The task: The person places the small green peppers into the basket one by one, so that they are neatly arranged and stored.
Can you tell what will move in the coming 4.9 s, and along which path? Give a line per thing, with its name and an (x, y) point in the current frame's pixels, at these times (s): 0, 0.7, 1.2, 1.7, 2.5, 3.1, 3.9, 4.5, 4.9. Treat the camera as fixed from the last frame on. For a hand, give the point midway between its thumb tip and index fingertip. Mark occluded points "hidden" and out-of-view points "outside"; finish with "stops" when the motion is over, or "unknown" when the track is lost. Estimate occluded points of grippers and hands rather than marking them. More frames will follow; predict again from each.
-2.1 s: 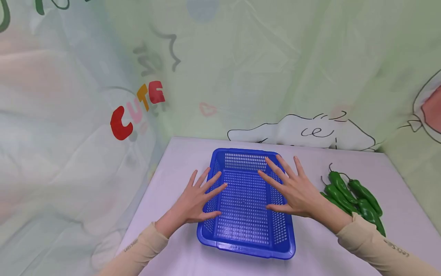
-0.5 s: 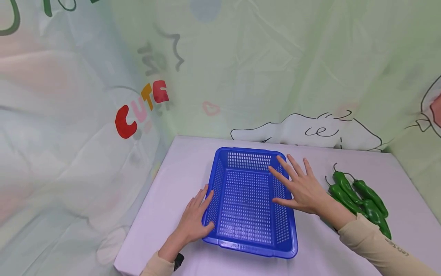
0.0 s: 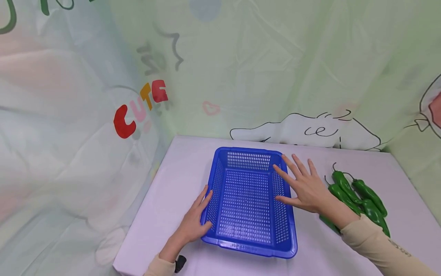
small green pepper: (370, 196) (370, 196) (370, 196) (370, 196) (370, 196) (370, 196) (365, 192) (366, 192) (365, 188)
right hand: (284, 183) (296, 183) (306, 178) (321, 171) (350, 170) (376, 180) (378, 190) (379, 189) (380, 187)

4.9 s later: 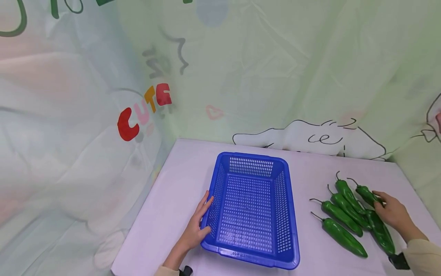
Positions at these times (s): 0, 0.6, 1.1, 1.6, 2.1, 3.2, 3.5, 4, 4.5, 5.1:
small green pepper: (371, 199) (366, 191) (359, 185) (349, 180) (340, 177) (321, 169) (315, 169) (308, 165) (293, 161) (267, 164)
right hand: (385, 197) (380, 189) (372, 185) (362, 180) (353, 176) (334, 168) (328, 167) (321, 164) (306, 160) (280, 162)

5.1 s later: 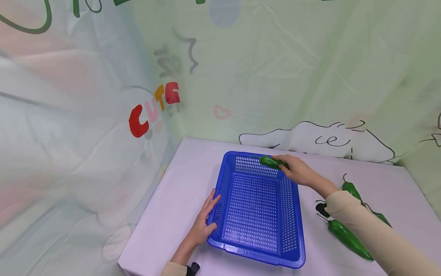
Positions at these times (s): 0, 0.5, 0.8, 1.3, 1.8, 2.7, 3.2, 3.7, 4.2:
small green pepper: (274, 163) (260, 164) (255, 165) (250, 171) (250, 175) (253, 180) stops
right hand: (286, 162) (271, 162) (266, 163) (261, 168) (261, 172) (262, 173) (265, 169) (277, 163) (307, 167)

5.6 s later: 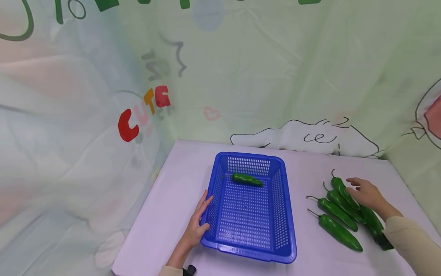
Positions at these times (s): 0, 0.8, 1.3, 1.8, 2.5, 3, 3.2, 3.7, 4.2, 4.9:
plump green pepper: (375, 226) (375, 226) (375, 226) (375, 226) (375, 226) (376, 229) (376, 229) (376, 229) (376, 226) (375, 212)
right hand: (357, 184) (367, 194) (366, 197) (367, 199) (373, 206) (376, 210) (377, 211) (378, 212) (380, 210) (379, 196)

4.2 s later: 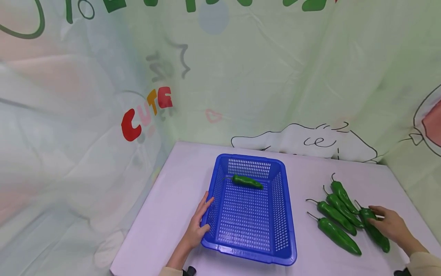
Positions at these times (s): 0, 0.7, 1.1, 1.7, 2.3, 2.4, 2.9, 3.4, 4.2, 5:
plump green pepper: (375, 229) (373, 215) (362, 204) (341, 189) (324, 181) (321, 180) (309, 179) (298, 177) (277, 176) (256, 177)
right hand: (379, 213) (378, 200) (365, 190) (344, 175) (327, 170) (324, 169) (312, 167) (301, 165) (279, 166) (258, 170)

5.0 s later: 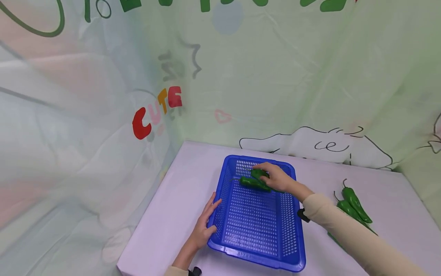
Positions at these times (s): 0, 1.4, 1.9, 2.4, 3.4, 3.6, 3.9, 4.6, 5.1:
plump green pepper: (265, 179) (251, 193) (252, 195) stops
right hand: (267, 173) (253, 189) (254, 191) (253, 188) (258, 175) (261, 174) (268, 173) (283, 172) (289, 172)

